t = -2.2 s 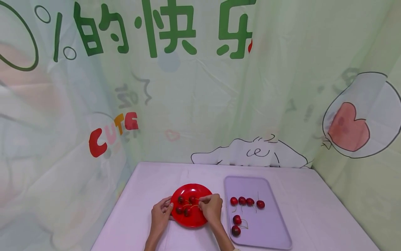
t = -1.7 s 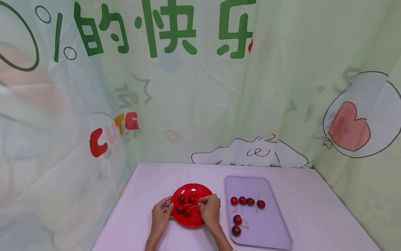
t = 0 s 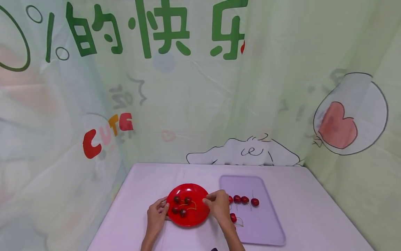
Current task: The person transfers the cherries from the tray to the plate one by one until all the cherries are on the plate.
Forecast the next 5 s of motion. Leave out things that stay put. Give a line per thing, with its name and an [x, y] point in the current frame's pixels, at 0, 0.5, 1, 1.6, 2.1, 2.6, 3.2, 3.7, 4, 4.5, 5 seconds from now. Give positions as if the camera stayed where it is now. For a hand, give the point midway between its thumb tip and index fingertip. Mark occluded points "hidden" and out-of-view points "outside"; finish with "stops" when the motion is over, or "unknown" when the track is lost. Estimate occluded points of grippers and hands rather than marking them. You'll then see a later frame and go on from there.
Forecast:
right hand: [214, 196] [226, 197] [237, 199] [245, 204] [251, 213] [249, 218] [249, 217] [249, 215] [250, 213] stops

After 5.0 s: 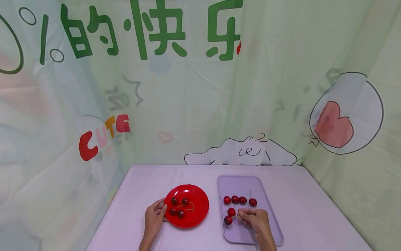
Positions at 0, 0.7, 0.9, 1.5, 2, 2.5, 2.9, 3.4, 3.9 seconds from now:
pair of red and dark cherries with joined stems: [230, 216] [227, 215] [225, 214] [221, 213] [218, 212] [213, 209] [209, 209] [203, 210] [201, 212]
right hand: [247, 210] [245, 209] [243, 209] [240, 208] [236, 206] [232, 204] [227, 203] [221, 203] [218, 203]

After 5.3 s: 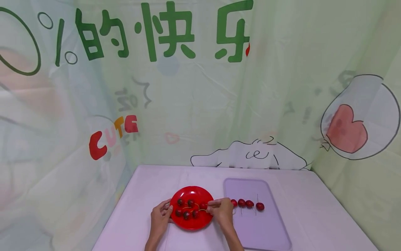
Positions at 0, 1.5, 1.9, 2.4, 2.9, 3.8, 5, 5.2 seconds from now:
right hand: [217, 205] [222, 204] [232, 204] [250, 199] [262, 194] [267, 194] stops

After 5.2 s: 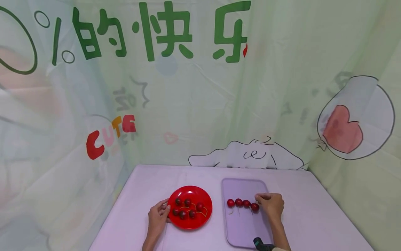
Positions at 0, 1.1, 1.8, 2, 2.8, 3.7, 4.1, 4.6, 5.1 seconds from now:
single red cherry with stem: [254, 207] [248, 202] [243, 199] [242, 199] [234, 200] [221, 203] [217, 203] [210, 201] [207, 202]
right hand: [267, 195] [267, 193] [263, 192] [261, 192] [252, 194] [239, 196] [234, 197] [227, 196] [223, 196]

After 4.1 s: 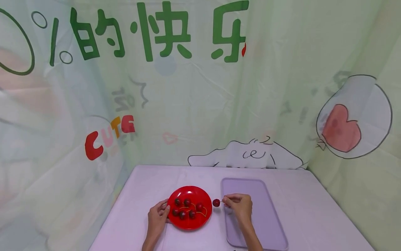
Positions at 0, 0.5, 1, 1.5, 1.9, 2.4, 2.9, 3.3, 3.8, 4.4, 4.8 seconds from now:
single red cherry with stem: [216, 203] [210, 201] [206, 202] [204, 201] stops
right hand: [234, 197] [226, 196] [222, 195] [221, 196] [219, 197] [219, 200] [219, 200] [226, 199] [238, 198] [252, 199] [257, 202]

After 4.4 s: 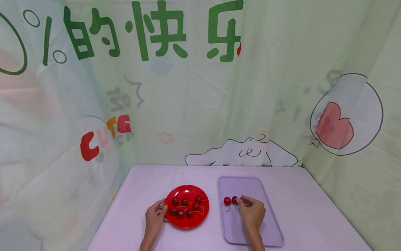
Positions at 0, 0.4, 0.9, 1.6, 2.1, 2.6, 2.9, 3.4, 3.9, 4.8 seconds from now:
right hand: [249, 196] [254, 199] [258, 205] [258, 208] [259, 208] [259, 207] [259, 207] [260, 206] [260, 205] [258, 202]

